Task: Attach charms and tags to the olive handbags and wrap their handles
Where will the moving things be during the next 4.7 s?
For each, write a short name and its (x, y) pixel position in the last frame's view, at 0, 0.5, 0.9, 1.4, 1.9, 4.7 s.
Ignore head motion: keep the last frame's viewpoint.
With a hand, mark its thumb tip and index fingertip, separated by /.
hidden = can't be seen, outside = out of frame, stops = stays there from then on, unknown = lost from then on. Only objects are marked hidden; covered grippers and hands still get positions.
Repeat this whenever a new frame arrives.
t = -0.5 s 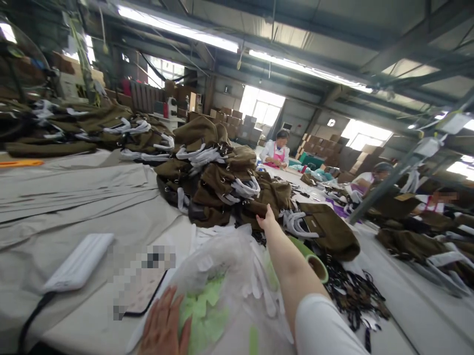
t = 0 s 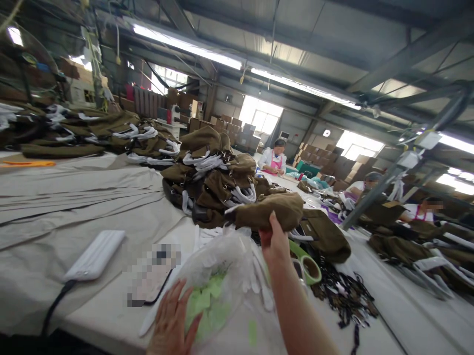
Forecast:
olive handbag with white-wrapped handles: (270, 212) outside outside outside outside outside
left hand: (201, 316)/(196, 291) (166, 334)/(165, 315) outside outside outside outside
right hand: (269, 219)/(270, 217) outside outside outside outside outside

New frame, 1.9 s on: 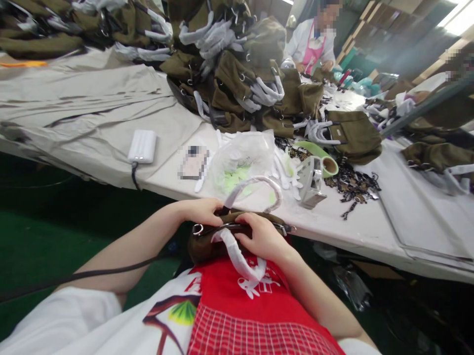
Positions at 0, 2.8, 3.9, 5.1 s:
olive handbag with white-wrapped handles: (226, 237) (246, 229) (232, 236) hidden
left hand: (221, 228)/(229, 227) (225, 216)/(231, 216) (224, 214)/(228, 214) unknown
right hand: (239, 236)/(236, 224) (225, 248)/(226, 240) (231, 246)/(228, 233) unknown

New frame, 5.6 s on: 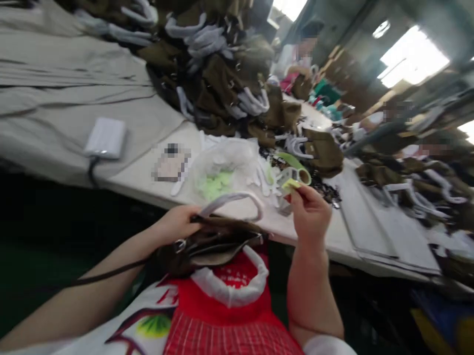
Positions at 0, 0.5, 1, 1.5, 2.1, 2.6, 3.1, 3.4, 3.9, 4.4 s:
olive handbag with white-wrapped handles: hidden (205, 252) (207, 250) (208, 252) (206, 255) (203, 253) (220, 246) (224, 253) (211, 251) (218, 239)
right hand: (283, 195)/(277, 187) (213, 240)/(212, 244) (215, 243)/(212, 244) (222, 239)/(219, 244) (199, 254)/(198, 260) (198, 250)/(195, 250) unknown

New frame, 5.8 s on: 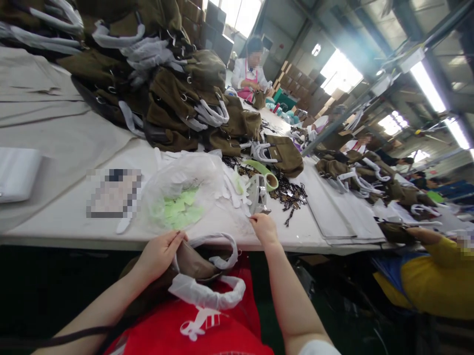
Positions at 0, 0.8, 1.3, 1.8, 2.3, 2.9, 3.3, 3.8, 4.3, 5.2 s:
olive handbag with white-wrapped handles: (189, 266) (192, 266) (188, 271) (193, 269) (193, 267) (171, 278) (170, 278) (175, 276) stops
left hand: (184, 235)/(186, 244) (189, 241)/(188, 244) (188, 243)/(186, 248) (189, 242)/(186, 248) (187, 243)/(187, 244) (171, 243)/(178, 253) (171, 241)/(177, 251) (172, 241)/(177, 251) (170, 241)/(178, 250) (167, 249)/(169, 254)
right hand: (252, 220)/(249, 221) (278, 220)/(274, 219) (287, 214)/(285, 214) (242, 231)/(244, 233) (257, 234)/(254, 236) (188, 259)/(187, 266) (190, 263)/(189, 270) (192, 261)/(192, 267) (191, 263)/(191, 269) (188, 253)/(184, 255)

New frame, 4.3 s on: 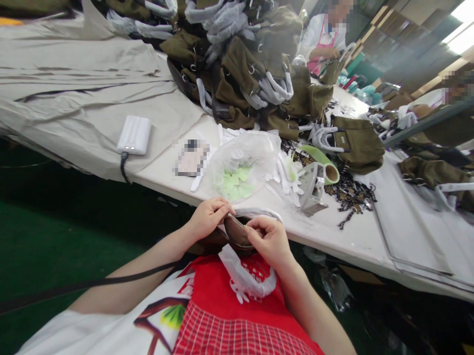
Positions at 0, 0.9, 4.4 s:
olive handbag with white-wrapped handles: (231, 236) (232, 235) (258, 235)
left hand: (231, 207)/(235, 216) (228, 212)/(228, 217) (284, 153)/(293, 159)
right hand: (246, 231)/(245, 235) (242, 221)/(239, 222) (256, 237)/(252, 244)

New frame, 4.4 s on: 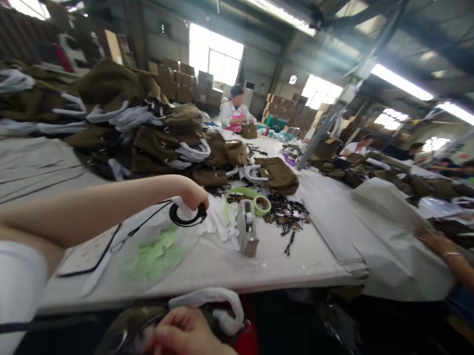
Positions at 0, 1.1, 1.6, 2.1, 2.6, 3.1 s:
olive handbag with white-wrapped handles: (159, 330) (114, 343) (126, 342) (123, 345) (127, 345) (128, 346)
coiled black strap with white band: (187, 212) (183, 247) (183, 257) (176, 257) stops
left hand: (196, 208)/(206, 211) (149, 263)/(149, 264) (144, 295)/(156, 288) (154, 283)/(160, 258) (151, 306)/(155, 315) (153, 310)/(153, 322)
right hand: (151, 337)/(151, 353) (144, 309)/(145, 319) (146, 300)/(147, 313) (154, 306)/(165, 294) (158, 314)/(150, 316) (153, 319)/(150, 333)

